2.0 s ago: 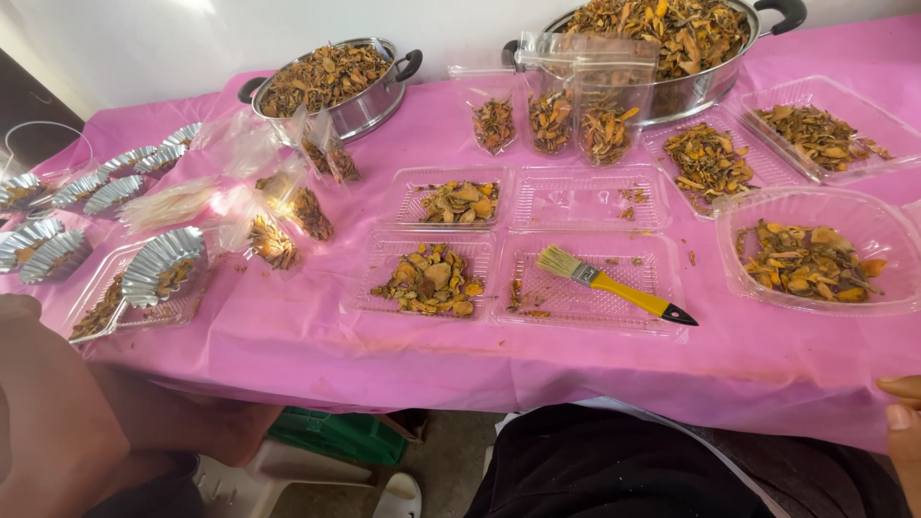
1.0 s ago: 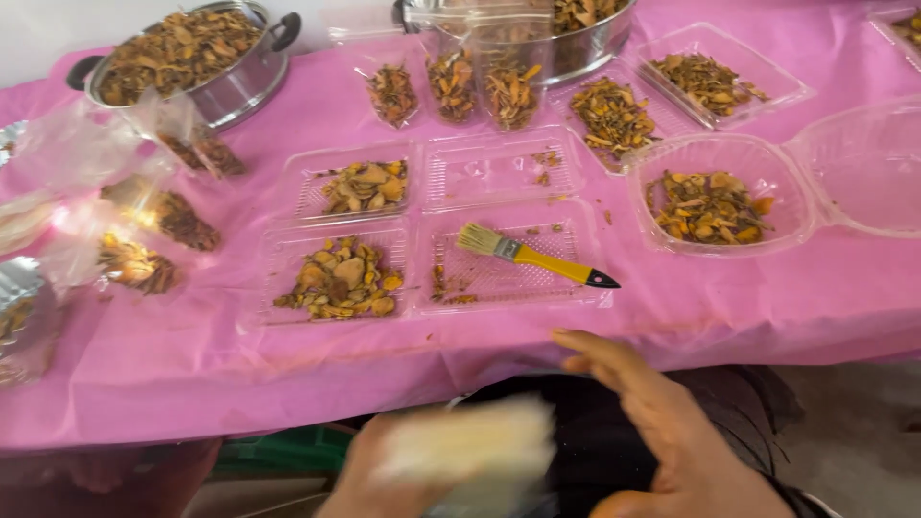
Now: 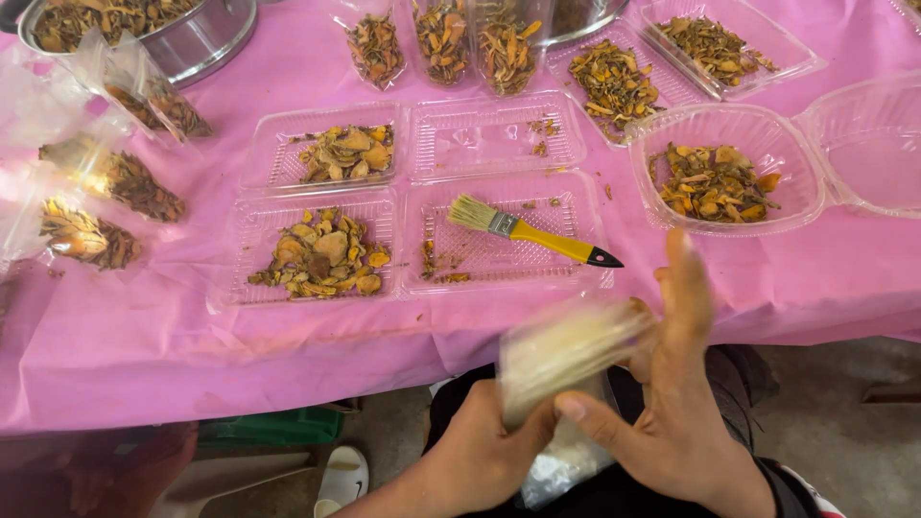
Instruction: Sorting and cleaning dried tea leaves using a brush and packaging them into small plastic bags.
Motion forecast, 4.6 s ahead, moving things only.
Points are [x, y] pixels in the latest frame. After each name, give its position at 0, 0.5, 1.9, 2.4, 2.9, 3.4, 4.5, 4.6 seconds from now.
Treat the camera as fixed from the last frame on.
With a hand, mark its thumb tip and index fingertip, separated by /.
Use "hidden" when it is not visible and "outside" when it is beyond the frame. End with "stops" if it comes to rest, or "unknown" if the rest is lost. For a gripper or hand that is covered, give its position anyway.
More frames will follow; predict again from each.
stack of clear plastic bags: [564, 396] [574, 405] [602, 361] outside hidden hidden [909, 122] [909, 122]
clear zip pouch: hidden hidden hidden hidden hidden hidden outside [684, 361]
left hand: [562, 401]/[549, 426] [581, 435]/[564, 449] [601, 391]/[633, 344] [509, 331]/[504, 312] [477, 298]/[474, 271] [461, 294]/[458, 268] [482, 343]/[488, 320] [538, 407]/[566, 376]
right hand: [569, 401]/[649, 258] [575, 410]/[573, 294] [630, 348]/[653, 248] outside unknown

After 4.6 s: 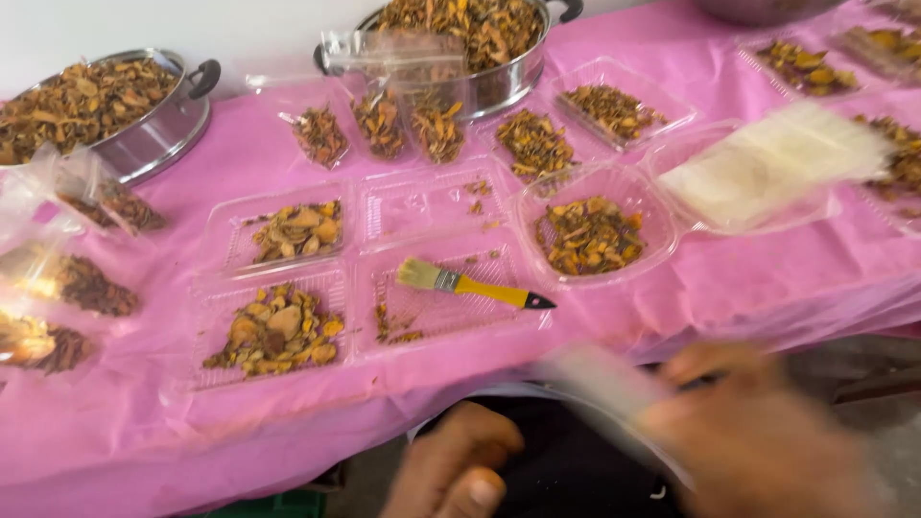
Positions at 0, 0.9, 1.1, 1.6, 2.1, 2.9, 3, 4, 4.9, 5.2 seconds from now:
clear zip pouch: [612, 396] [510, 447] [516, 435] [520, 428] [529, 431] [633, 434] [629, 431] [611, 437] [608, 403] [600, 406]
left hand: [484, 459]/[514, 425] [529, 491]/outside [524, 481]/[502, 509] [546, 460]/[517, 490] [593, 474]/[543, 509] [520, 415]/[561, 415] [522, 420]/[572, 427] [543, 446]/[595, 414] [477, 415]/[465, 378] [511, 410]/[521, 400]
right hand: [635, 459]/[627, 451] [520, 504]/[515, 457] [552, 457]/[526, 450] [559, 441]/[552, 444] [595, 451]/[589, 444] [667, 466]/[639, 446] [659, 451]/[632, 444] [640, 451]/[598, 437] [646, 408]/[602, 398] [652, 402]/[596, 402]

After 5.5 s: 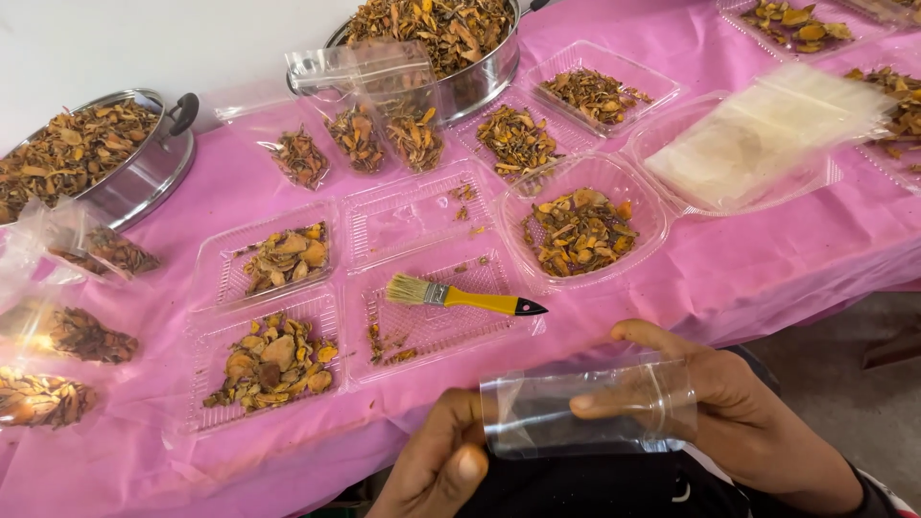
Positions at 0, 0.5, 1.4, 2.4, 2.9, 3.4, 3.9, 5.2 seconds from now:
clear zip pouch: [587, 411] [578, 410] [596, 236] [582, 138] [518, 155] [515, 156] [546, 170] [540, 161]
handful of dried leaves: hidden hidden hidden hidden [577, 245] [582, 214] [598, 150] [549, 155]
left hand: [482, 451]/[515, 423] [498, 459]/[499, 467] [653, 306]/[604, 204] [615, 168]/[578, 144] [540, 193]/[505, 157] [543, 200]/[501, 159] [564, 217]/[528, 188] [565, 197]/[530, 172]
right hand: [632, 407]/[582, 401] [619, 400]/[571, 385] [600, 239]/[584, 279] [649, 120]/[634, 110] [591, 274]/[532, 222] [585, 234]/[566, 216] [595, 171]/[580, 154] [549, 136]/[564, 145]

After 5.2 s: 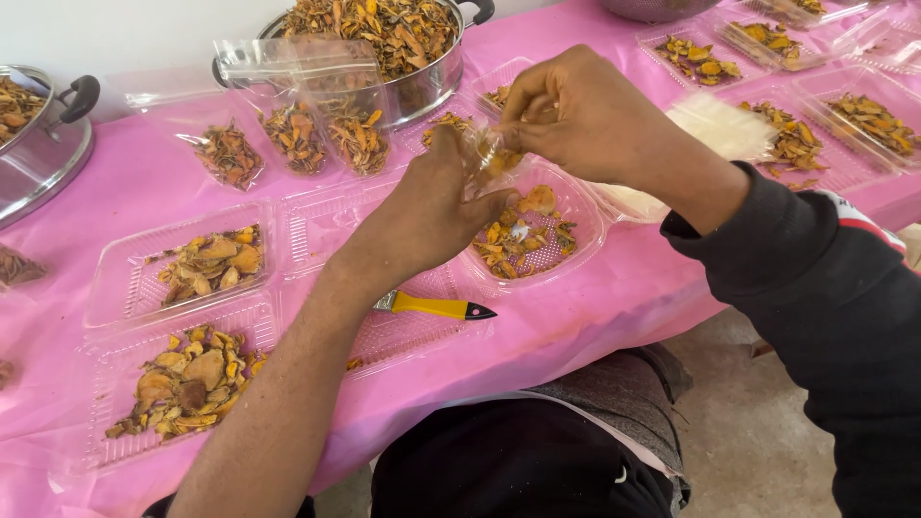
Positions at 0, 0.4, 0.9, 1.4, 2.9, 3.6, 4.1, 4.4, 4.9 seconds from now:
clear zip pouch: [486, 158] [469, 150] [469, 151] [472, 145] [457, 148] [465, 150] [466, 155] [477, 168] [478, 167]
handful of dried leaves: hidden hidden hidden hidden [503, 240] [509, 244] [543, 152] [492, 149] [490, 152]
left hand: [510, 194]/[476, 169] [497, 184]/[461, 167] [493, 196]/[448, 152] [493, 180]/[459, 173] [479, 177]/[434, 142] [486, 195]/[443, 154] [482, 202]/[447, 163] [493, 206]/[461, 168] [492, 209]/[468, 174]
right hand: [495, 135]/[509, 144] [534, 147]/[529, 142] [544, 183]/[532, 179] [491, 130]/[488, 134] [506, 277]/[502, 220] [502, 263]/[488, 252] [540, 172]/[524, 158] [505, 161]/[498, 152] [511, 156]/[497, 165]

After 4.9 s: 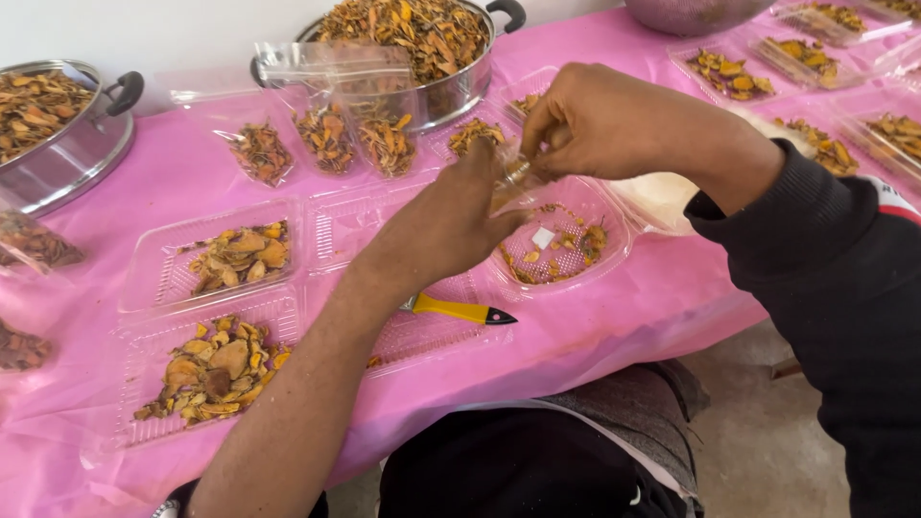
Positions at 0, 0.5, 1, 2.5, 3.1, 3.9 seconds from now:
clear zip pouch: [511, 176] [504, 166] [499, 163] [495, 172] [494, 164] [493, 163]
left hand: [523, 218]/[500, 182] [523, 206]/[502, 177] [522, 203]/[485, 175] [509, 217]/[473, 173] [502, 215]/[467, 166] [502, 212]/[466, 166]
right hand: [544, 166]/[530, 174] [523, 138]/[526, 150] [561, 171]/[552, 165] [550, 272]/[498, 248] [528, 288]/[484, 256] [519, 293]/[495, 270]

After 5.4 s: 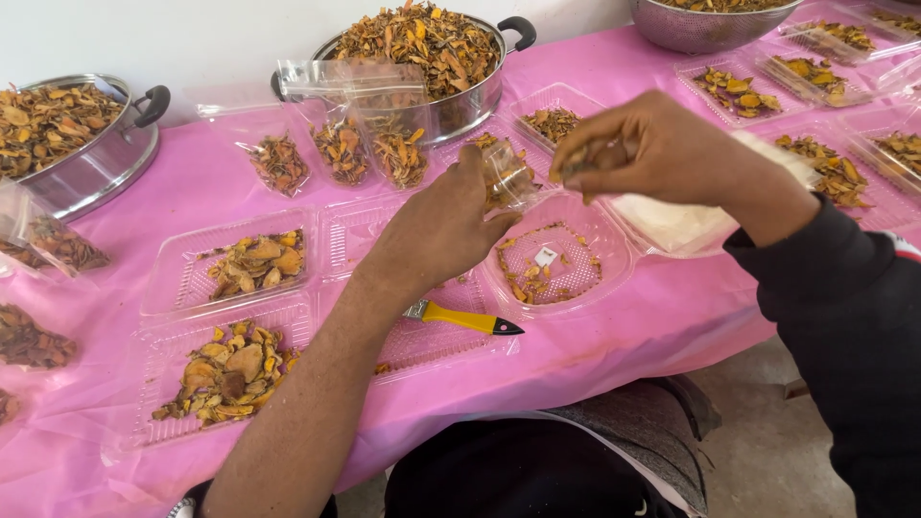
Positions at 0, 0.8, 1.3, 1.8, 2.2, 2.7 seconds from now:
handful of dried leaves: [587, 160] [538, 147] [517, 161] hidden hidden hidden
left hand: [515, 220]/[480, 180] [538, 208]/[500, 183] [534, 207]/[511, 175] [513, 198]/[477, 171] [504, 201]/[470, 168] [504, 205]/[469, 173]
right hand: [570, 194]/[546, 172] [521, 158]/[532, 144] [530, 153]/[527, 157] [565, 172]/[564, 182] [539, 305]/[490, 238] [531, 299]/[514, 302]

